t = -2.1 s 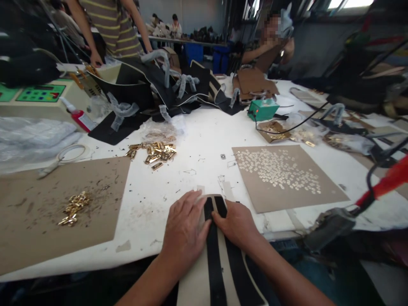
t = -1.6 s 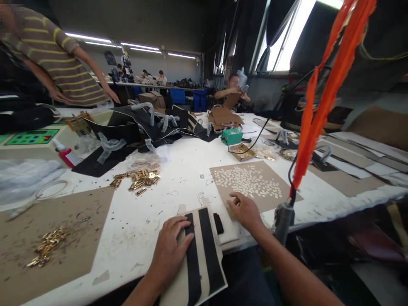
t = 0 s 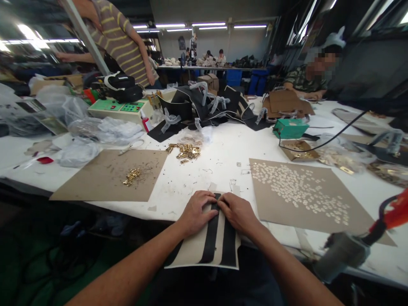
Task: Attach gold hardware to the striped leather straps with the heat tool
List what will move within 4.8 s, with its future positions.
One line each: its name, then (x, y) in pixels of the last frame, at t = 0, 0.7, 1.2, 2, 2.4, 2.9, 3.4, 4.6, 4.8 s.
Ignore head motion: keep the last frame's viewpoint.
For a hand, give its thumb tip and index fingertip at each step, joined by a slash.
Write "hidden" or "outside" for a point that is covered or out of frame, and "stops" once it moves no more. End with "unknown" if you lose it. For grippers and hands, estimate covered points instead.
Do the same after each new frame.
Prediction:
beige bag panel with black stripes: (209, 234) (210, 241) (211, 232) (212, 238) (210, 245) (210, 246) (210, 240) (209, 232) (212, 229)
gray corded tool with orange strap: (341, 255) (341, 255) (341, 255) (282, 192) (238, 178) (233, 179) (230, 180) (348, 260) (339, 248)
left hand: (215, 212)/(218, 203) (214, 211)/(215, 201) (215, 207)/(216, 199) (215, 210)/(217, 203) (215, 212)/(217, 203) (216, 211)/(216, 204) (214, 208)/(215, 202) (180, 240)/(198, 231) (199, 251)/(211, 242)
right hand: (220, 203)/(220, 206) (217, 203)/(217, 207) (281, 239)/(286, 235) (257, 191)/(262, 189) (213, 180)/(219, 187) (207, 184)/(212, 189) (204, 186)/(209, 189) (324, 257)/(335, 258) (324, 256)/(344, 255)

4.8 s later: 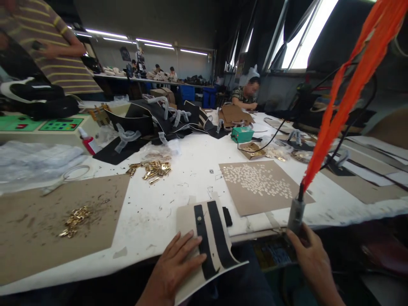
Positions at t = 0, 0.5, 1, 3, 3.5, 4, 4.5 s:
beige bag panel with black stripes: (204, 247) hidden hidden outside (154, 255) (157, 252) (157, 252)
small gold hardware piece: hidden hidden hidden (132, 215) (166, 219) (197, 223) (197, 221)
right hand: (290, 228)/(299, 222) (273, 228)/(272, 219) (235, 186)/(234, 181) (133, 216)/(135, 217) (200, 216)/(200, 218) (200, 226)/(197, 226) (200, 221)/(200, 224)

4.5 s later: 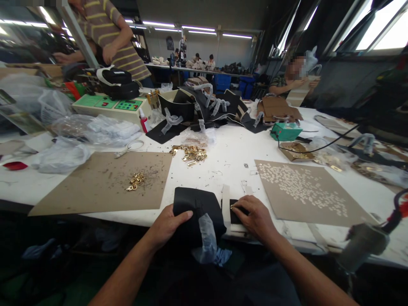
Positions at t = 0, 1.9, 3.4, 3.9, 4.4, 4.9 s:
beige bag panel with black stripes: (198, 221) (204, 238) (241, 255) (241, 249) (232, 220) (239, 215)
left hand: (193, 211)/(195, 209) (217, 262)/(216, 220) (230, 205)/(227, 205) (230, 203)/(227, 204) (222, 203)/(223, 183) (231, 211)/(231, 204)
right hand: (235, 207)/(234, 209) (197, 287)/(200, 231) (240, 205)/(239, 204) (239, 202)/(239, 204) (237, 204)/(236, 205) (252, 188)/(250, 184)

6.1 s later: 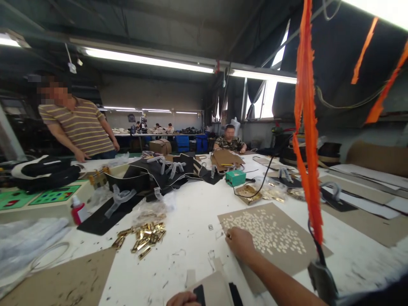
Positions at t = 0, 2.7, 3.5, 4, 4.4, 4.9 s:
gray corded tool with orange strap: (324, 282) (324, 282) (324, 282) (324, 282) (324, 282) (316, 287)
right hand: (230, 237)/(229, 239) (230, 245)/(231, 248) outside outside outside/(324, 305) (302, 286)/(301, 279)

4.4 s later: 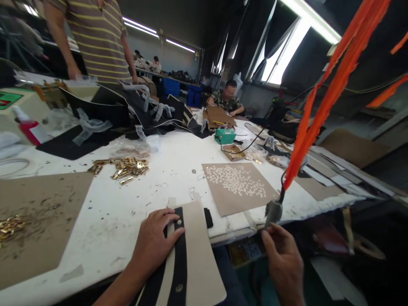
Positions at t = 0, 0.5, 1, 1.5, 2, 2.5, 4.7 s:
beige bag panel with black stripes: (188, 259) (185, 251) (184, 273) (181, 278) (183, 278) (181, 269) (261, 238)
gray corded tool with orange strap: (273, 214) (268, 212) (202, 186) (195, 190) (192, 190) hidden (267, 192)
small round metal washer: (178, 288) (182, 291) (186, 295) (188, 300) (188, 301) hidden hidden
small round metal washer: (179, 222) (176, 223) (178, 225) (177, 225) (177, 226) (175, 227) (253, 233)
left hand: (179, 226)/(177, 218) (177, 231)/(176, 222) (182, 235)/(178, 224) stops
right hand: (260, 229)/(267, 222) (257, 212)/(256, 208) (180, 189)/(186, 195) (173, 195)/(181, 203) (169, 202)/(177, 209) unknown

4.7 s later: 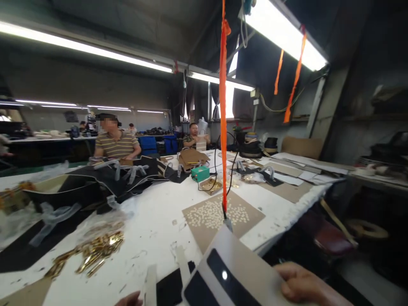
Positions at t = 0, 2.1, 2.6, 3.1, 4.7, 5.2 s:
black bag panel with plastic-wrapped handle: hidden (118, 198) (116, 212) (111, 242) (65, 256) (65, 256)
right hand: (297, 288)/(273, 283) (117, 199)/(118, 203) unknown

